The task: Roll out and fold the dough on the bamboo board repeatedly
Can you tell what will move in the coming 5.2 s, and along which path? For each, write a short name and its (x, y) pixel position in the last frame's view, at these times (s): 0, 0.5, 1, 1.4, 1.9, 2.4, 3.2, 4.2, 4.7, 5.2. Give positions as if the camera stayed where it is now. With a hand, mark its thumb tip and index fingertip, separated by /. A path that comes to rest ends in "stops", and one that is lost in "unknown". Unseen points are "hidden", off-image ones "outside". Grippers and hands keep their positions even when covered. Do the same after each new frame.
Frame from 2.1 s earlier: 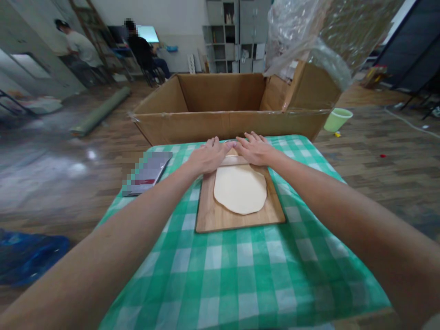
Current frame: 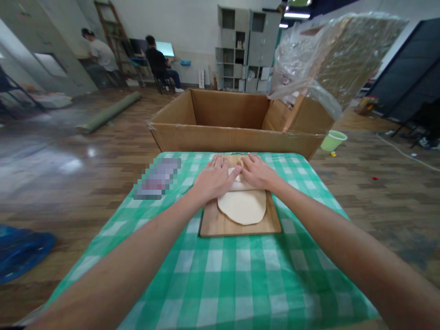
pale wooden rolling pin: (239, 186) (239, 181) (238, 187) (238, 199) (238, 184) (237, 173) (236, 173) (242, 196) (240, 184) (240, 183)
left hand: (237, 172)/(233, 161) (233, 165)/(233, 158) (236, 174)/(232, 166) (236, 199)/(231, 178) (233, 173)/(232, 166) (230, 159)/(232, 152) (228, 158)/(231, 152) (241, 207)/(233, 185) unknown
right hand: (239, 168)/(240, 161) (241, 157)/(241, 156) (242, 176)/(239, 172) (242, 195)/(246, 181) (239, 166)/(243, 159) (239, 149)/(239, 157) (236, 148)/(239, 160) (246, 211)/(253, 182) (244, 177)/(242, 172) (244, 177)/(243, 171)

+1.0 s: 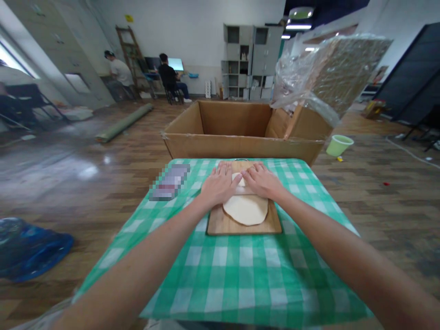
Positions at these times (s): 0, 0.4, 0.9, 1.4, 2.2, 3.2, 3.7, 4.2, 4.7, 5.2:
pale wooden rolling pin: (242, 191) (241, 201) (242, 187) (241, 178) (240, 178) (245, 198) (243, 188) (244, 187) (248, 199) (244, 194)
left hand: (240, 179)/(236, 171) (240, 201)/(235, 182) (237, 177)/(236, 171) (234, 165)/(236, 158) (232, 164)/(235, 158) (244, 208)/(237, 189) unknown
right hand: (245, 180)/(243, 176) (245, 198)/(249, 184) (242, 171)/(246, 165) (243, 155)/(243, 162) (240, 154)/(243, 165) (249, 212)/(255, 185) (247, 181)/(246, 177) (247, 181)/(247, 176) (252, 220)/(259, 190) (271, 205)/(269, 203)

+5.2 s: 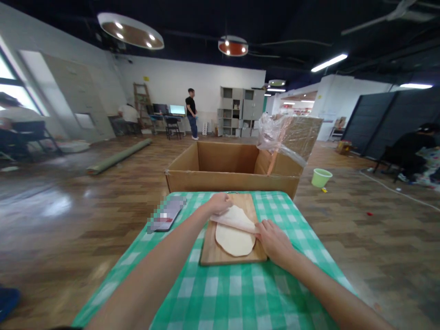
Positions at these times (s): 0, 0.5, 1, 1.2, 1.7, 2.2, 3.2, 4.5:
pale wooden rolling pin: (236, 225) (281, 218) (276, 224) (276, 224) (266, 213) (223, 184) (235, 221) (239, 223)
flat sheet of dough: (235, 232) (235, 233) (235, 228) (237, 221) (236, 215) (232, 226) stops
left hand: (232, 204)/(229, 205) (236, 217)/(233, 207) (236, 208)/(233, 205) (241, 199)/(236, 197) (228, 189)/(224, 195) (227, 253)/(225, 263) (229, 215)/(229, 206) (233, 219)/(231, 207)
right hand: (259, 234)/(258, 233) (287, 240)/(289, 241) (265, 233)/(271, 245) (264, 229)/(264, 229) (254, 219)/(258, 218) (231, 196)/(234, 193) (243, 220)/(248, 216) (240, 223)/(248, 209)

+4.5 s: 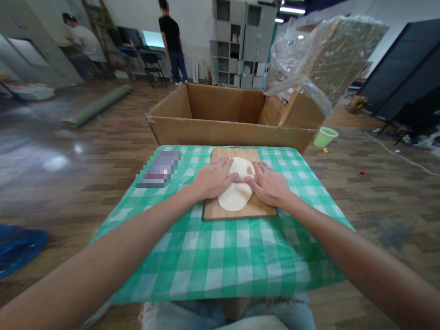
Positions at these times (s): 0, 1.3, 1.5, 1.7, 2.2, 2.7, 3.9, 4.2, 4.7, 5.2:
pale wooden rolling pin: (243, 179) (239, 172) (244, 178) (243, 179) (243, 179) (244, 187) (237, 165) (239, 173) (237, 173) (234, 161)
left hand: (236, 174)/(233, 161) (238, 176)/(230, 171) (241, 180)/(233, 176) (240, 177)/(231, 176) (240, 174)/(234, 172) (245, 195)/(235, 184) (231, 154)/(234, 149) (234, 165)/(232, 156) (235, 167)/(231, 154) (229, 151)/(232, 145)
right hand: (245, 178)/(253, 163) (250, 163)/(256, 167) (253, 165)/(259, 174) (251, 168)/(258, 177) (251, 170)/(258, 174) (248, 201)/(255, 175) (243, 151)/(242, 147) (242, 165)/(248, 156) (240, 166)/(246, 154) (236, 148)/(236, 144)

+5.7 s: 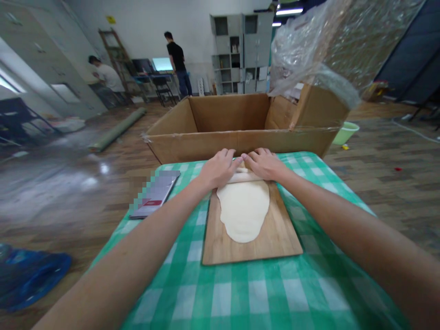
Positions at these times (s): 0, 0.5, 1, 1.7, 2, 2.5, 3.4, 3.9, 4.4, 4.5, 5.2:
pale wooden rolling pin: (243, 177) (255, 183) (241, 170) (239, 165) (240, 164) (241, 165) (254, 181) (253, 196) (245, 194) (249, 185) (272, 165)
left hand: (240, 164)/(239, 158) (237, 180)/(234, 166) (234, 159)/(235, 155) (229, 153)/(231, 157) (229, 150)/(230, 155) (230, 153)/(232, 155) (242, 183)/(242, 176) (240, 214)/(239, 188) (213, 170)/(220, 173) (204, 167)/(212, 169) (233, 184)/(226, 180)
right hand: (245, 164)/(244, 160) (239, 194)/(242, 174) (233, 164)/(233, 161) (229, 149)/(235, 157) (229, 147)/(238, 157) (230, 155)/(241, 161) (236, 192)/(247, 168) (236, 239)/(248, 196) (266, 197)/(269, 196) (273, 191)/(277, 193) (286, 177)/(289, 187)

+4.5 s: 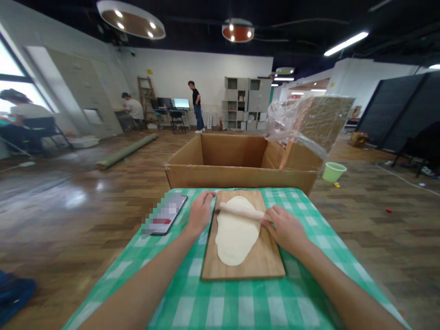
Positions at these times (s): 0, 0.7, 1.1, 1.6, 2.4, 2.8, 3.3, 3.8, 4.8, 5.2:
pale wooden rolling pin: (246, 213) (265, 197) (270, 188) (275, 187) (266, 194) (252, 212) (253, 205) (269, 201) (230, 193) (262, 177)
left hand: (212, 194)/(217, 196) (232, 210)/(227, 206) (243, 200)/(242, 203) (251, 205)/(249, 204) (239, 213)/(238, 209) (269, 284)/(269, 243) (274, 293)/(269, 244) (219, 219)/(213, 214) (213, 209)/(214, 210) (231, 226)/(235, 217)
right hand: (265, 219)/(268, 221) (275, 208)/(278, 217) (281, 203)/(281, 213) (284, 201)/(282, 210) (276, 207)/(276, 215) (268, 221)/(266, 217) (264, 216)/(261, 209) (265, 217)/(271, 219) (243, 210)/(248, 214) (259, 201)/(263, 211)

